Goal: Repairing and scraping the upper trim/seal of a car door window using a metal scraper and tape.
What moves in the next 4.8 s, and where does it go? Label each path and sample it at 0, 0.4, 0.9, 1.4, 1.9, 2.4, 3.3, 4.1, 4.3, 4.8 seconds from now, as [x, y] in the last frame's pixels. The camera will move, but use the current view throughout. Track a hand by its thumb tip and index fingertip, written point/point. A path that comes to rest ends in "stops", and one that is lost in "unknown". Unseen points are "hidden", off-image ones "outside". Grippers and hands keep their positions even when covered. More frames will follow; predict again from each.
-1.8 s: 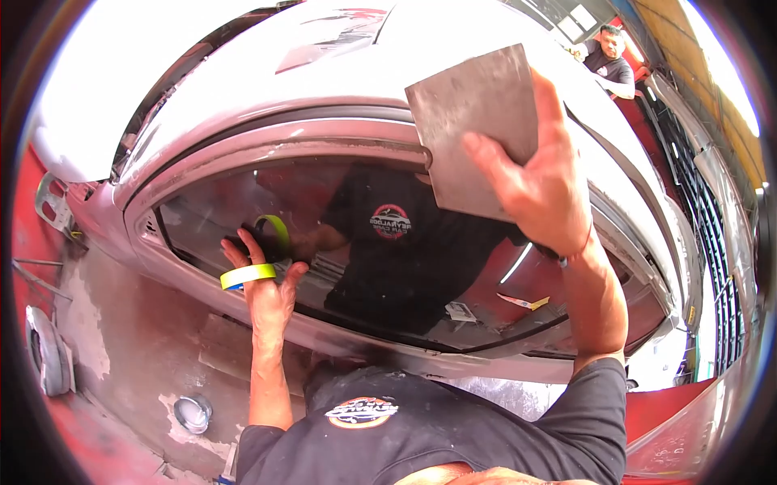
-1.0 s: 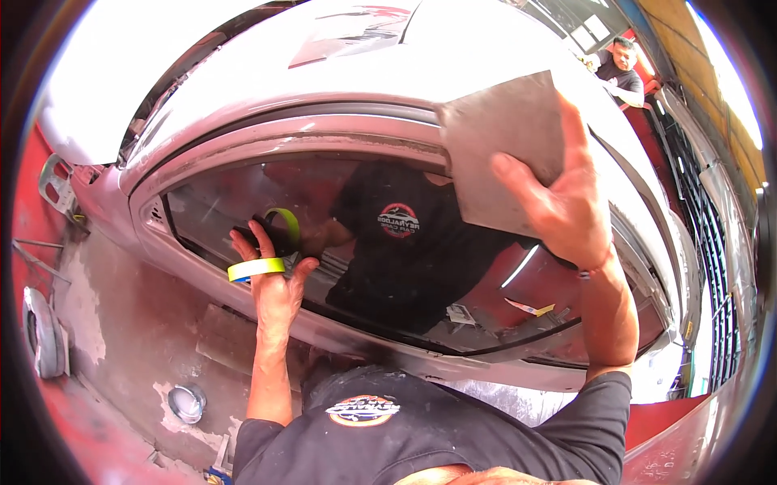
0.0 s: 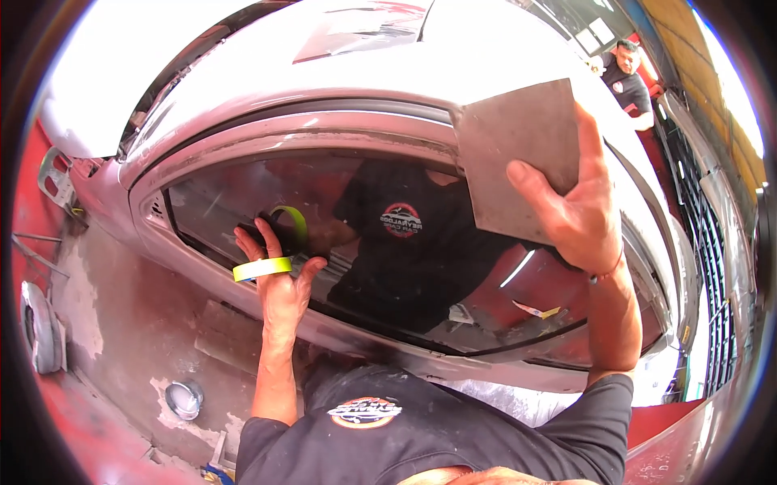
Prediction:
flat metal scraper blade: [517, 155] [497, 142] [490, 130] [471, 117] [486, 311] [479, 321] [490, 328] [521, 345] [537, 335] [581, 275]
yellow masking tape roll: [262, 269] [264, 268] [262, 269] [263, 266] [238, 289] [311, 135] [256, 220] [394, 294] [367, 291] [331, 302]
left hand: [323, 263]/[257, 220] [325, 260]/[260, 218] [326, 264]/[258, 221] [323, 262]/[259, 219] [295, 231]/[283, 218] [393, 127]/[384, 121] [316, 211]/[307, 222] [437, 281]/[422, 240] [408, 269]/[404, 234] [360, 260]/[355, 229]
right hand: [510, 158]/[535, 89] [499, 144]/[525, 80] [491, 146]/[514, 75] [479, 131]/[505, 57] [492, 332]/[494, 266] [489, 340]/[492, 277] [492, 343]/[503, 292] [527, 353]/[534, 301] [538, 346]/[556, 294] [579, 289]/[611, 243]

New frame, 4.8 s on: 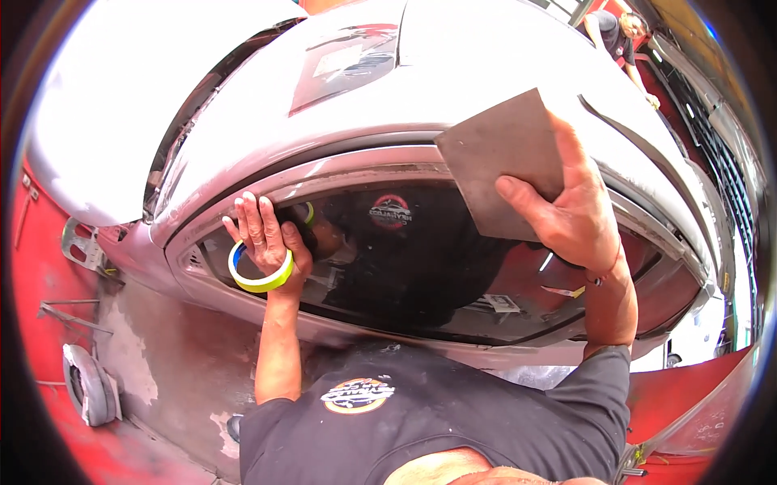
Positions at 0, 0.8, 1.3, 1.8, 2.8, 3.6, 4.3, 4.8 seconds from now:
flat metal scraper blade: [503, 161] [491, 153] [457, 132] [450, 130] [410, 115] [422, 130] [445, 144] [353, 134]
right hand: [509, 180]/[527, 107] [494, 167]/[506, 95] [468, 153]/[474, 76] [461, 154]/[469, 77] [426, 144]/[431, 65] [448, 177]/[439, 104] [459, 176]/[455, 93] [382, 175]/[374, 96]

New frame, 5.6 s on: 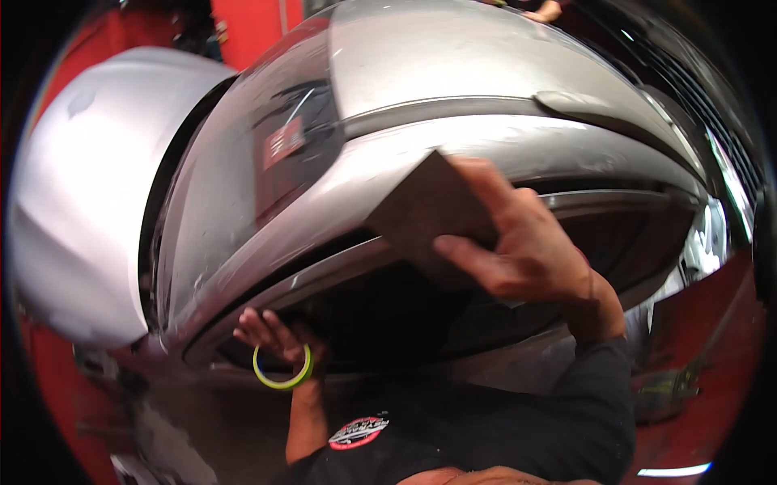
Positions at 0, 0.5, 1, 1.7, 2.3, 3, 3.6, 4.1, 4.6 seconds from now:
flat metal scraper blade: [432, 216] [402, 215] [399, 237] [355, 239] [329, 245] [344, 241] [311, 250] [296, 260] [311, 259]
yellow masking tape roll: [282, 364] [287, 357] [288, 357] [290, 357] [292, 354] stops
left hand: [294, 322]/[264, 309] [304, 315]/[276, 297] unknown
right hand: [445, 248]/[425, 170] [423, 241]/[407, 172] [415, 244]/[395, 183] [382, 264]/[356, 205] [357, 267]/[324, 205] [360, 259]/[335, 194] [328, 267]/[302, 204] [316, 280]/[285, 224] [317, 276]/[293, 214]

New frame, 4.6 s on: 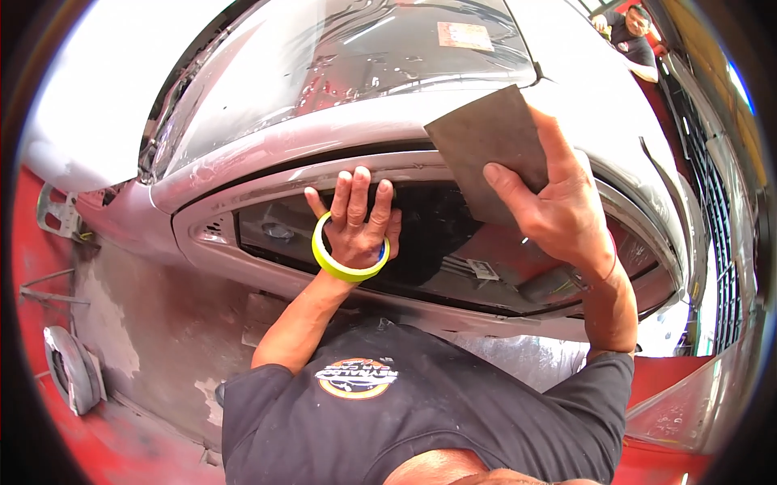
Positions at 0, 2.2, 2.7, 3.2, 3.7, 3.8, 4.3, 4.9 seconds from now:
flat metal scraper blade: [488, 148] [423, 162] [413, 170] [338, 155] [348, 173] [304, 170] [346, 171] [340, 164]
yellow masking tape roll: [350, 246] [287, 250] [277, 252] [268, 255] [260, 257] [256, 250] stops
left hand: [389, 210]/[388, 179] [324, 214]/[294, 189] unknown
right hand: [486, 166]/[493, 100] [415, 176]/[416, 109] [417, 178]/[410, 112] [364, 176]/[350, 115] [364, 183]/[349, 124] [326, 182]/[298, 129] [356, 180]/[343, 122] [354, 172]/[336, 122]

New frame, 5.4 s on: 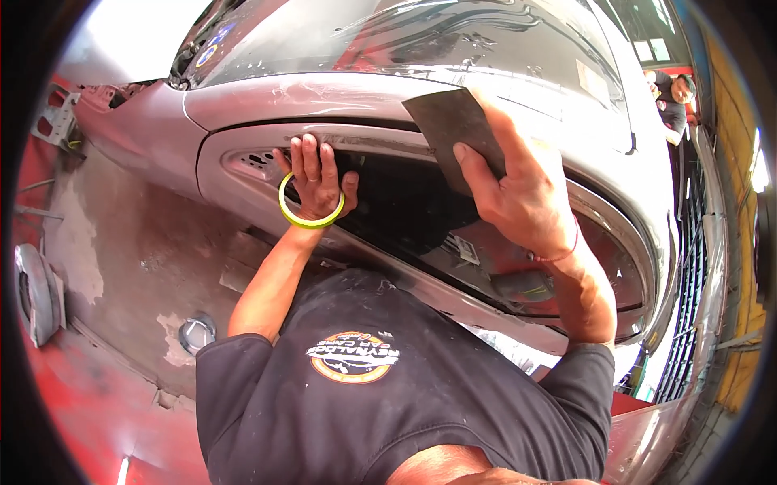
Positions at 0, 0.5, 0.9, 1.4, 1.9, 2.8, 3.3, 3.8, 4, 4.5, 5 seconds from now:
flat metal scraper blade: [453, 133] [485, 159] [437, 129] [460, 151] [412, 126] [430, 148] [499, 161] [464, 152] [416, 141] [410, 147] [410, 135]
right hand: [465, 152]/[473, 94] [484, 171]/[497, 112] [445, 152]/[450, 90] [465, 166]/[471, 110] [442, 141]/[423, 88] [450, 163]/[425, 111] [504, 173]/[518, 120] [471, 159]/[467, 107] [436, 155]/[414, 105] [430, 161]/[409, 114] [423, 157]/[419, 93]

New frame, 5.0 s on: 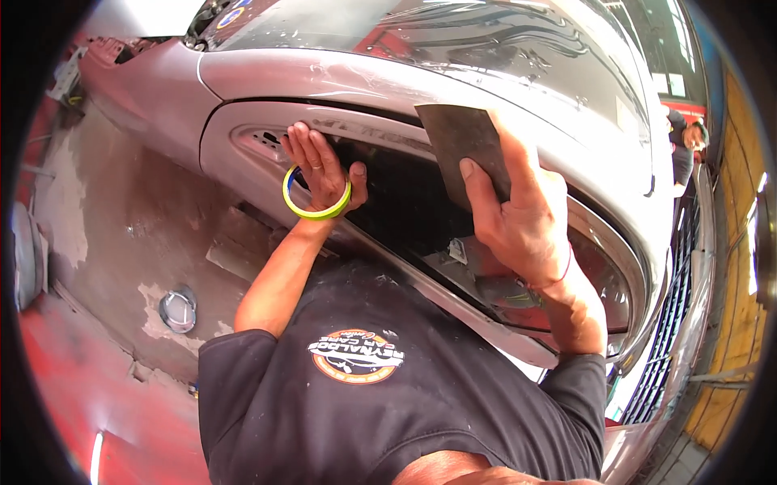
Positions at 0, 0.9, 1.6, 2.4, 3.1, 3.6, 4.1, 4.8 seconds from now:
flat metal scraper blade: [463, 148] [452, 130] [445, 141] [411, 131] [438, 134] [421, 128] [444, 137] [402, 111]
right hand: [468, 172]/[484, 109] [463, 152]/[475, 93] [454, 164]/[461, 105] [437, 161]/[421, 105] [460, 156]/[445, 99] [460, 149]/[430, 93] [455, 149]/[434, 90] [433, 139]/[399, 81]

